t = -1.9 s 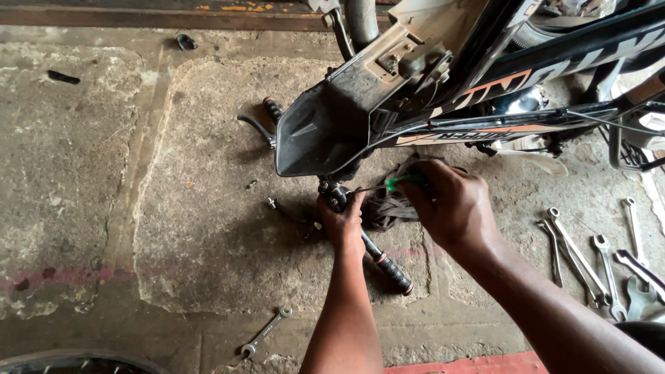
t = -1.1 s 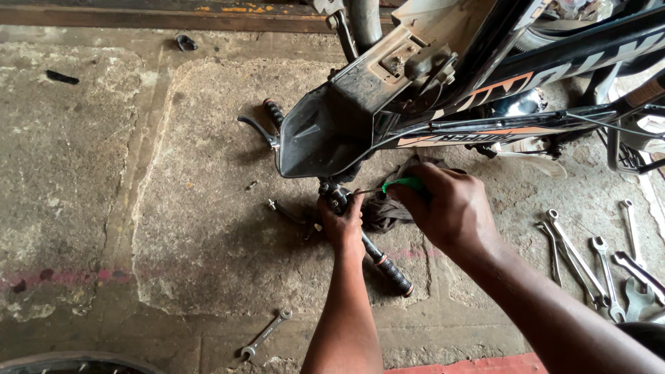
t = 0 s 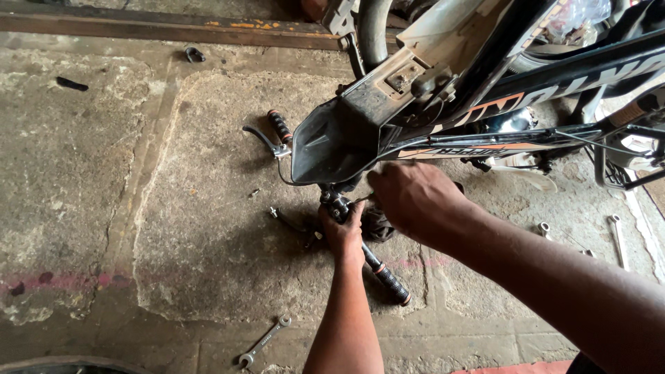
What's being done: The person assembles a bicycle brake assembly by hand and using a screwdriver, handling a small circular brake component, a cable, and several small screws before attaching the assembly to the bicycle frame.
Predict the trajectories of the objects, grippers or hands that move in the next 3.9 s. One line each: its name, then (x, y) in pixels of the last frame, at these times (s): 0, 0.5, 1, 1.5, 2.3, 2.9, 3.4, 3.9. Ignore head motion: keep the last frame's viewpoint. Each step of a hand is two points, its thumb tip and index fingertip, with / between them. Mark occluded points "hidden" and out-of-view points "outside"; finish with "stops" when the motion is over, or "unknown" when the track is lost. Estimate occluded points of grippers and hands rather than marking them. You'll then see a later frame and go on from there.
green-handled screwdriver: (371, 195) (374, 195) (378, 194) (384, 202) (425, 199) (433, 239) (440, 274) (440, 274)
round black and chrome component with clamp: (339, 210) (338, 211) (336, 210) (331, 209) (313, 225) (279, 234) (283, 234) (393, 214)
left hand: (363, 203)/(332, 195) (359, 204)/(329, 197) (360, 203)/(329, 196) (354, 204)/(326, 195) (336, 218)/(305, 211) (292, 233)/(270, 219) (275, 228)/(270, 222) (427, 207)/(381, 177)
right hand: (373, 197)/(393, 194) (355, 202)/(345, 191) (387, 186)/(366, 188) (387, 199)/(396, 195) (432, 185)/(444, 202) (344, 207)/(345, 203) (345, 205)/(340, 205) (458, 207)/(442, 200)

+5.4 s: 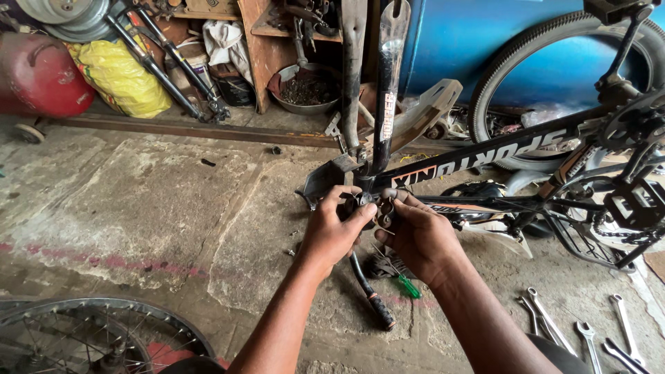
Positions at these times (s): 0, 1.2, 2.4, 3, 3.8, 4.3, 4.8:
round black and chrome component with clamp: (359, 207) (368, 210) (369, 210) (367, 208) (370, 207) (366, 213) (316, 183)
left hand: (375, 209)/(362, 198) (395, 229)/(369, 177) (396, 229)/(373, 182) (391, 229)/(376, 182) (392, 227)/(378, 181) (386, 229)/(371, 181) (341, 193)/(310, 160)
right hand: (401, 200)/(386, 193) (405, 199)/(403, 198) (399, 193)/(403, 202) (397, 191)/(401, 203) (401, 187)/(410, 210) (394, 185)/(403, 210) (311, 260)/(318, 254)

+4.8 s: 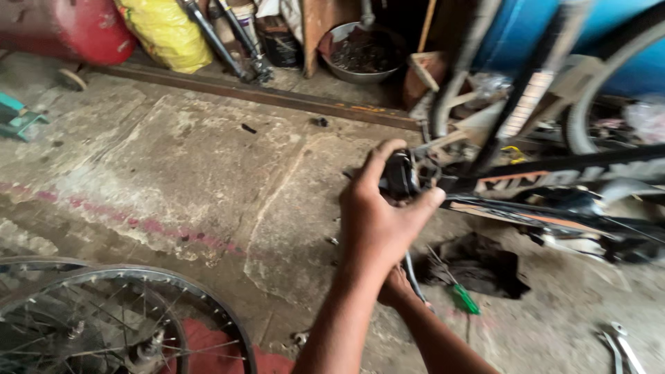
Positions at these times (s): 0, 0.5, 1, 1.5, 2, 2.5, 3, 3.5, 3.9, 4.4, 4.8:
round black and chrome component with clamp: (402, 177) (393, 176) (417, 166) (483, 189) (468, 191) (475, 194) (478, 191) (486, 200) stops
small screw: hidden hidden hidden (521, 232) (504, 219) (511, 210) (516, 209) stops
left hand: (435, 194)/(398, 145) (423, 194)/(394, 148) (455, 193)/(423, 126) (509, 227)/(484, 137) (496, 224)/(478, 144) (504, 221)/(494, 140) (509, 220)/(491, 138) (513, 227)/(512, 143) (513, 227)/(508, 145) (511, 224)/(503, 145) (513, 226)/(503, 142)
right hand: (359, 250)/(365, 242) (376, 269)/(379, 260) (459, 200)/(455, 196) (534, 236)/(532, 226) (512, 231)/(515, 219) (528, 221)/(529, 210) (532, 221)/(534, 209) (537, 217)/(536, 208) (533, 210)/(540, 214) (537, 220)/(542, 210) (537, 219)/(547, 212)

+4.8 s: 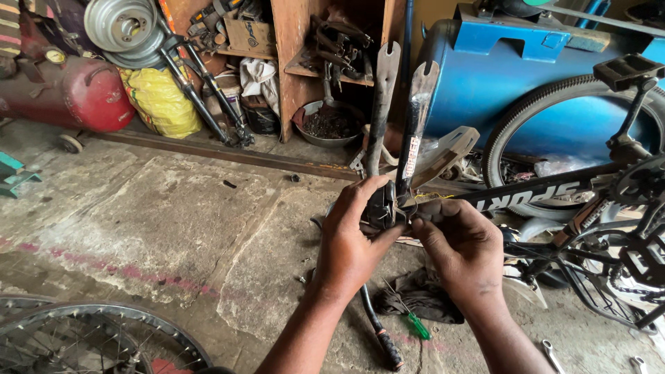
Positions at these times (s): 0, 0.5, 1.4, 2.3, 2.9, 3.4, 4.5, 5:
green-handled screwdriver: (412, 319) (412, 319) (412, 319) (412, 319) (412, 319) (412, 319) hidden (394, 270)
round black and chrome component with clamp: (381, 209) (381, 210) (382, 210) (384, 212) (388, 213) (400, 223) (328, 185) (288, 184)
left hand: (403, 228)/(383, 174) (401, 229)/(386, 176) (404, 230)/(387, 174) (405, 232)/(387, 179) (414, 239)/(393, 181) (429, 254)/(410, 194) (304, 176)/(322, 165) (266, 169)/(283, 166)
right hand: (420, 225)/(424, 219) (417, 225)/(418, 225) (418, 230)/(419, 222) (411, 224)/(420, 226) (446, 206)/(443, 212) (438, 209)/(451, 221) (411, 271)/(418, 266) (417, 286)/(409, 259)

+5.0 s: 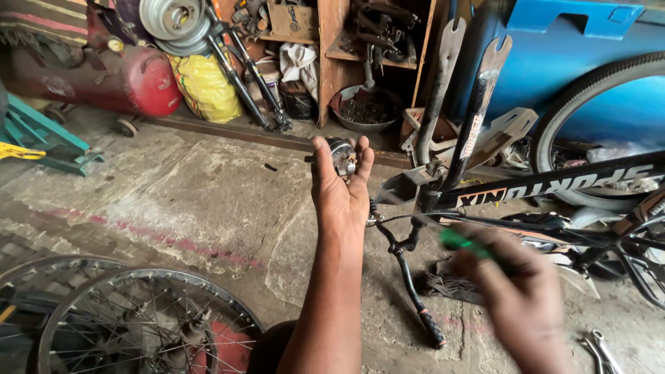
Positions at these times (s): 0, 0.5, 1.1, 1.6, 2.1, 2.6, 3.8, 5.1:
green-handled screwdriver: (449, 237) (401, 265) (398, 257) (411, 261) (413, 259) (410, 256) (418, 256) (436, 245)
left hand: (318, 143)/(332, 141) (299, 147)/(316, 144) (307, 148)/(318, 147) (311, 150)/(324, 147) (312, 150)/(329, 145) (318, 151)/(332, 146) (322, 154)/(334, 150) (349, 147)/(336, 151)
right hand: (468, 255)/(460, 230) (408, 276)/(407, 254) (405, 278)/(401, 254) (409, 271)/(416, 254) (408, 268)/(410, 247) (415, 271)/(420, 256) (411, 264)/(424, 256) (430, 250)/(435, 230)

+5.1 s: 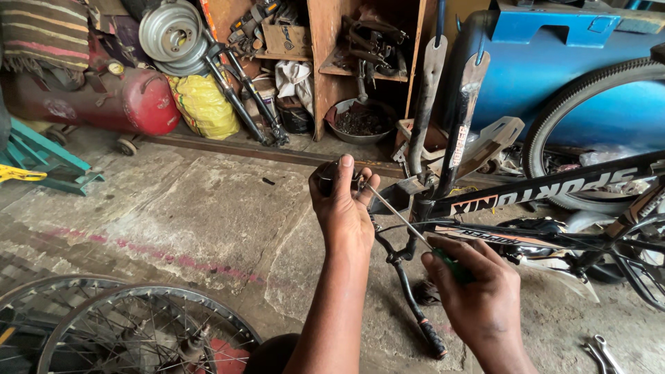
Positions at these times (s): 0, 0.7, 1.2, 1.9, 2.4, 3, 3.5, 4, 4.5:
green-handled screwdriver: (435, 252) (432, 259) (427, 254) (419, 262) (415, 260) (417, 265) (414, 259) (415, 263) (420, 264)
left hand: (345, 158)/(332, 163) (352, 161)/(339, 167) (351, 160)/(337, 165) (324, 163)/(327, 160) (322, 163)/(326, 158) (335, 163)/(336, 161) stops
right hand: (429, 258)/(433, 238) (418, 269)/(431, 258) (427, 253)/(428, 247) (414, 270)/(423, 255) (414, 266)/(417, 259) (421, 256)/(416, 261) (417, 264)/(419, 264) (416, 270)/(420, 260) (413, 267)/(424, 258)

